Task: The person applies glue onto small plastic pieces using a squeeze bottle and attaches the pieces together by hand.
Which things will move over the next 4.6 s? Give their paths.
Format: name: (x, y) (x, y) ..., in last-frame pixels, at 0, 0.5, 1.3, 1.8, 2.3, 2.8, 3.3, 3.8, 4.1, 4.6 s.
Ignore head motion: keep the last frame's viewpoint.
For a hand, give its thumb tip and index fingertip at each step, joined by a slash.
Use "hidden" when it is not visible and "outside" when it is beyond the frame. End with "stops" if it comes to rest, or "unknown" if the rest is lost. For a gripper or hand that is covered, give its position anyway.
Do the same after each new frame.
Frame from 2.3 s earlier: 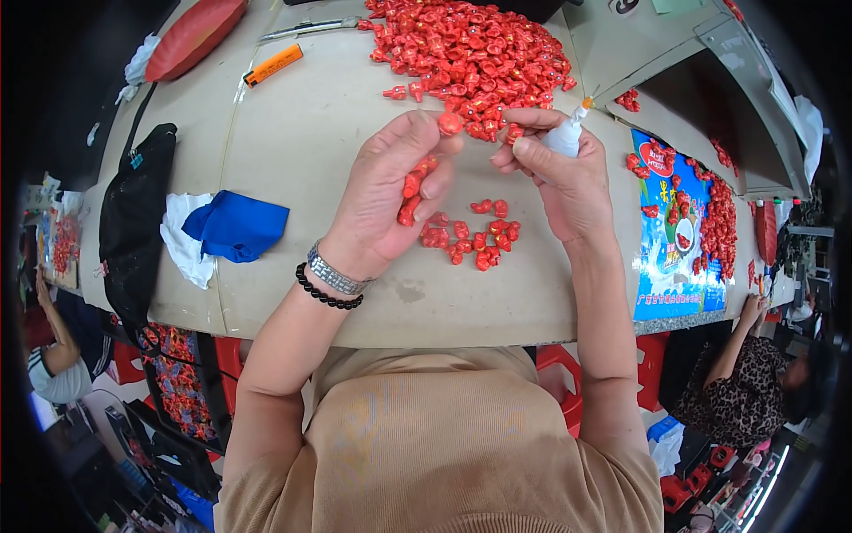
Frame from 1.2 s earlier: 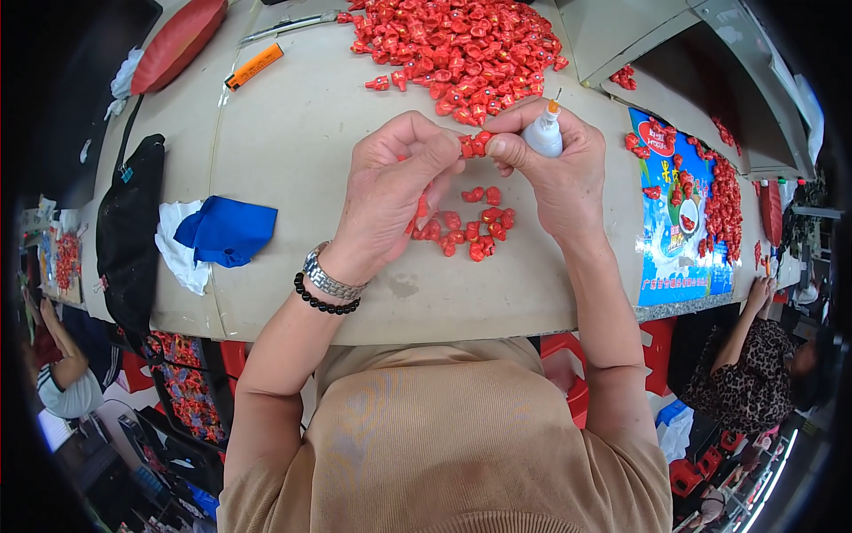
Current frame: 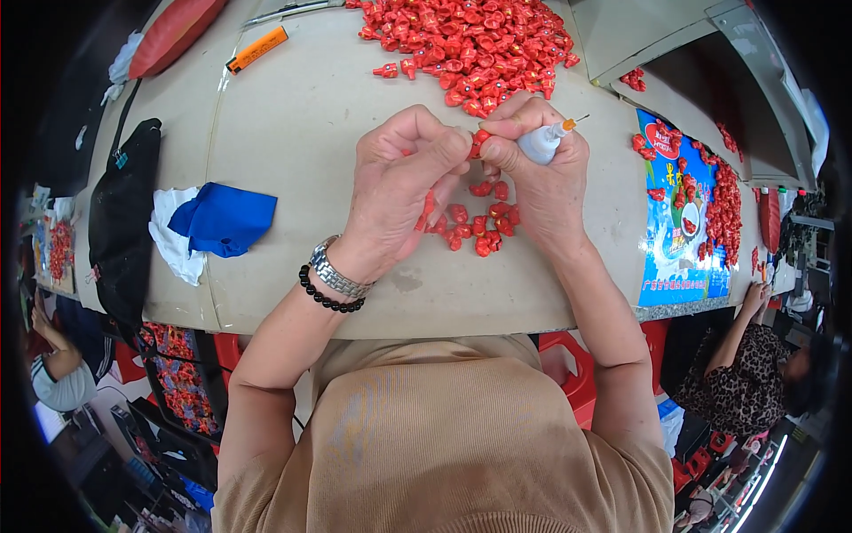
white squeeze glue bottle: (542, 143) (555, 142) (546, 171) (613, 107) (666, 121) (553, 104) (595, 110) (579, 131) (565, 132) (562, 132)
handful of red plastic pieces: (427, 209) (412, 153) (401, 159) (394, 163) (395, 155) (406, 171) (406, 175) (421, 180) (423, 183) (426, 186)
red plastic piece with round base: (473, 147) (478, 131) (471, 138) (547, 88) hidden hidden hidden hidden hidden hidden
small red plastic piece: (482, 139) (494, 130) (484, 143) (558, 90) hidden hidden hidden hidden hidden hidden
red plastic piece with round base: hidden hidden hidden hidden (405, 112) (443, 117) (441, 104) (445, 112) stops
left hand: (462, 132)/(453, 151) (473, 141)/(469, 128) (455, 147)/(456, 131) (371, 90)/(424, 93) (386, 95)/(429, 94) (424, 102)/(467, 103) (417, 99)/(451, 98) (414, 94)/(463, 122) stops
right hand: (476, 143)/(493, 134) (487, 140)/(503, 122) (479, 158)/(493, 137) (567, 104)/(570, 96) (647, 128)/(658, 118) (536, 120)/(547, 83) (585, 113)/(601, 87) (567, 131)/(586, 106) (547, 136)/(565, 107) (542, 137)/(559, 109)

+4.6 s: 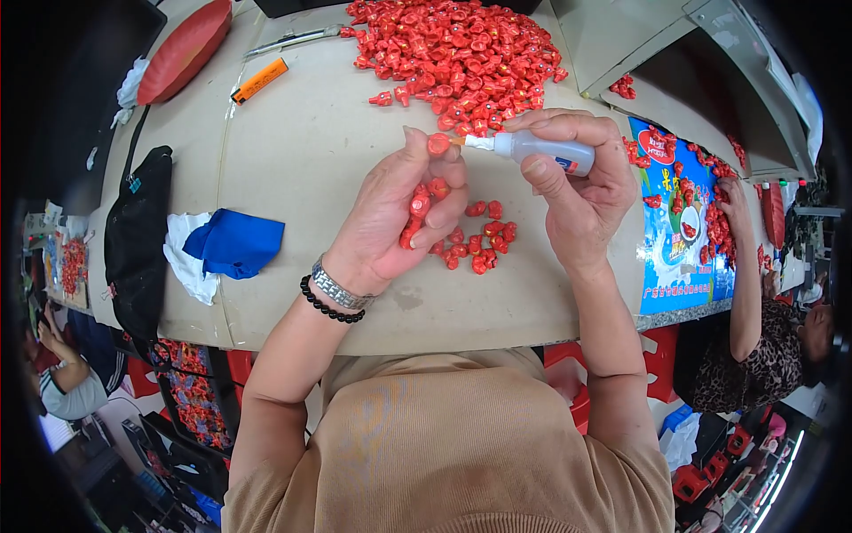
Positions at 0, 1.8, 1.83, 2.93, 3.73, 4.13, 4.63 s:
white squeeze glue bottle: (543, 151) (561, 149) (562, 149) (556, 152) (549, 146) stops
red plastic piece with round base: (438, 144) (442, 134) (440, 134) (428, 131) (426, 132) (437, 137) (442, 141)
left hand: (405, 127)/(452, 149) (425, 133)/(439, 132) (426, 133)/(438, 130) (418, 138)/(420, 117) (412, 139)/(415, 116) (421, 144)/(437, 126) (427, 146)/(440, 127)
right hand: (525, 157)/(539, 128) (540, 157)/(565, 129) (542, 157)/(569, 129) (541, 161)/(566, 134) (541, 148)/(560, 125) (544, 150)/(565, 126) (534, 154)/(558, 127)

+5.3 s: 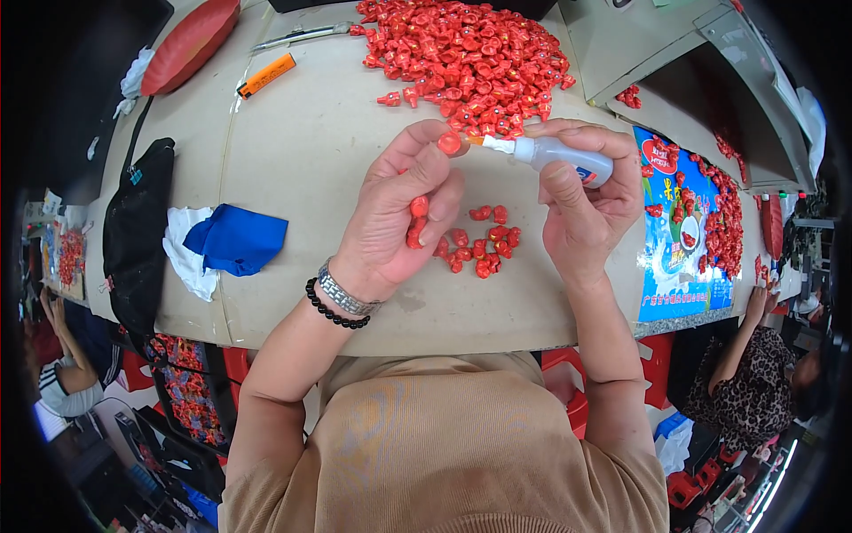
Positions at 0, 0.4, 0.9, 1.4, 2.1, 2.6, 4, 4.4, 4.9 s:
white squeeze glue bottle: (560, 157) (563, 156) (563, 152) (571, 151) (581, 135) (540, 153) (570, 150) (562, 153) (545, 160)
handful of red plastic pieces: (418, 219) (423, 219) (421, 220) (417, 214) (413, 208) (325, 155) (423, 217) (438, 220) (436, 225)
red plastic piece with round base: (449, 143) (453, 143) (453, 145) (442, 137) (437, 133) (317, 78) (468, 148) (482, 163) (479, 173)
small red plastic piece: (501, 215) (501, 215) (501, 215) (501, 215) (501, 215) (501, 215) (513, 159) (502, 165) (492, 172)
left hand: (435, 147)/(446, 133) (434, 142)/(453, 135) (434, 144)/(456, 135) (419, 134)/(450, 131) (414, 133)/(445, 131) (287, 86)/(325, 80) (446, 144)/(460, 143) (472, 161)/(474, 158) (473, 173)/(469, 171)
right hand: (548, 161)/(571, 136) (555, 156)/(575, 134) (555, 153)/(574, 131) (568, 152)/(583, 130) (579, 139)/(593, 119) (501, 171)/(508, 135) (509, 162)/(522, 146) (504, 156)/(509, 147) (486, 164)/(499, 164)

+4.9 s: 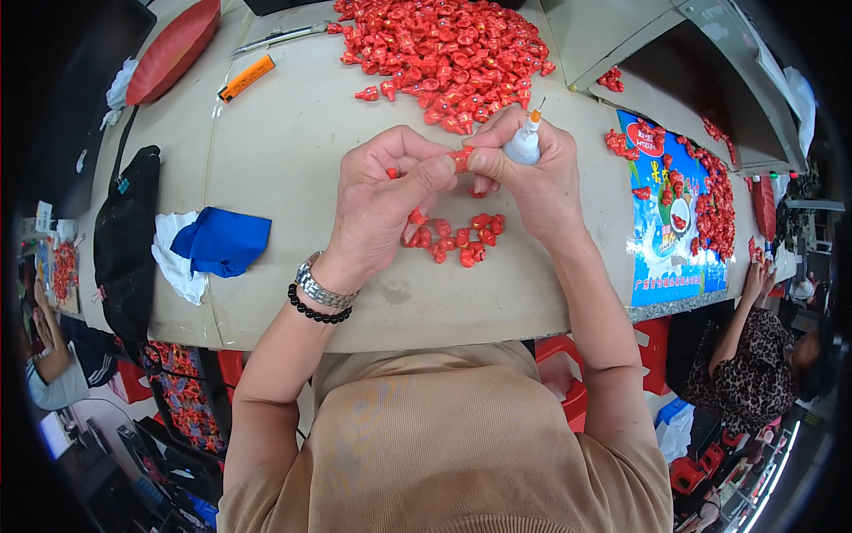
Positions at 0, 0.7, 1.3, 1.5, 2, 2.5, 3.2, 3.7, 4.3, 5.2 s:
white squeeze glue bottle: (523, 144) (517, 157) (524, 161) (524, 167) (519, 174) (530, 170) (646, 140) (525, 156) (514, 161) (524, 169)
handful of red plastic pieces: (415, 216) (409, 221) (389, 174) (388, 175) (386, 183) (390, 176) (393, 181) (406, 209) (406, 209) (412, 219)
red plastic piece with round base: (457, 161) (451, 165) (447, 143) (445, 141) (443, 153) (451, 145) hidden hidden hidden hidden
small red plastic piece: (467, 157) (457, 160) (462, 147) (462, 145) (457, 156) (468, 146) (621, 160) stops
red plastic piece with round base: hidden hidden hidden hidden hidden hidden (414, 156) (429, 185) (443, 175) (451, 176)
left hand: (450, 161)/(447, 160) (444, 168)/(439, 167) (439, 149)/(437, 131) (439, 153)/(437, 131) (436, 161)/(436, 143) (444, 161)/(444, 133) (379, 130)/(421, 122) (421, 174)/(461, 134) (427, 158)/(465, 125) (444, 161)/(470, 153)
right hand: (464, 152)/(477, 151) (454, 161)/(483, 161) (458, 159)/(479, 138) (457, 160)/(478, 140) (450, 172)/(470, 153) (461, 160)/(481, 145) (632, 155)/(647, 144) (478, 159)/(477, 132) (459, 167)/(458, 143) (472, 160)/(469, 119)

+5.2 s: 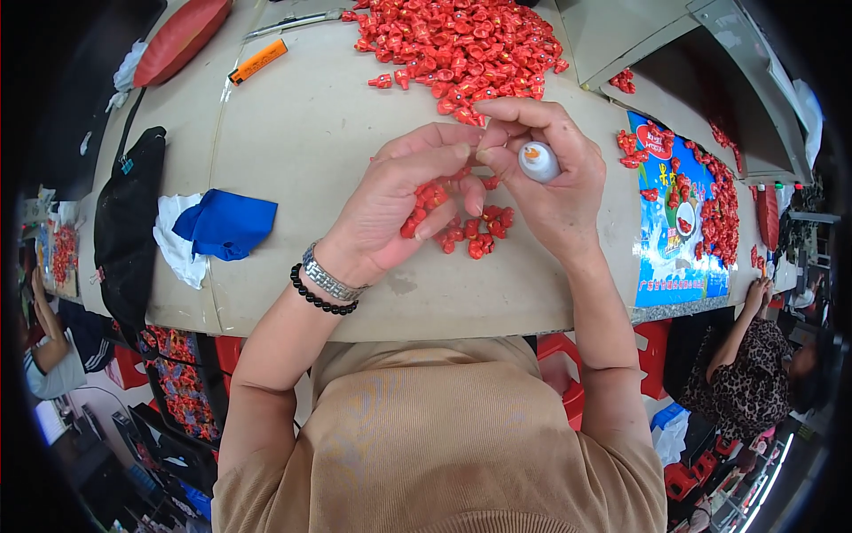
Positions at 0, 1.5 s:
white squeeze glue bottle: (538, 161) (550, 136)
red plastic piece with round base: (465, 165) (457, 124)
left hand: (458, 150)/(484, 144) (438, 121)/(461, 120)
right hand: (486, 151)/(485, 108) (514, 142)/(533, 73)

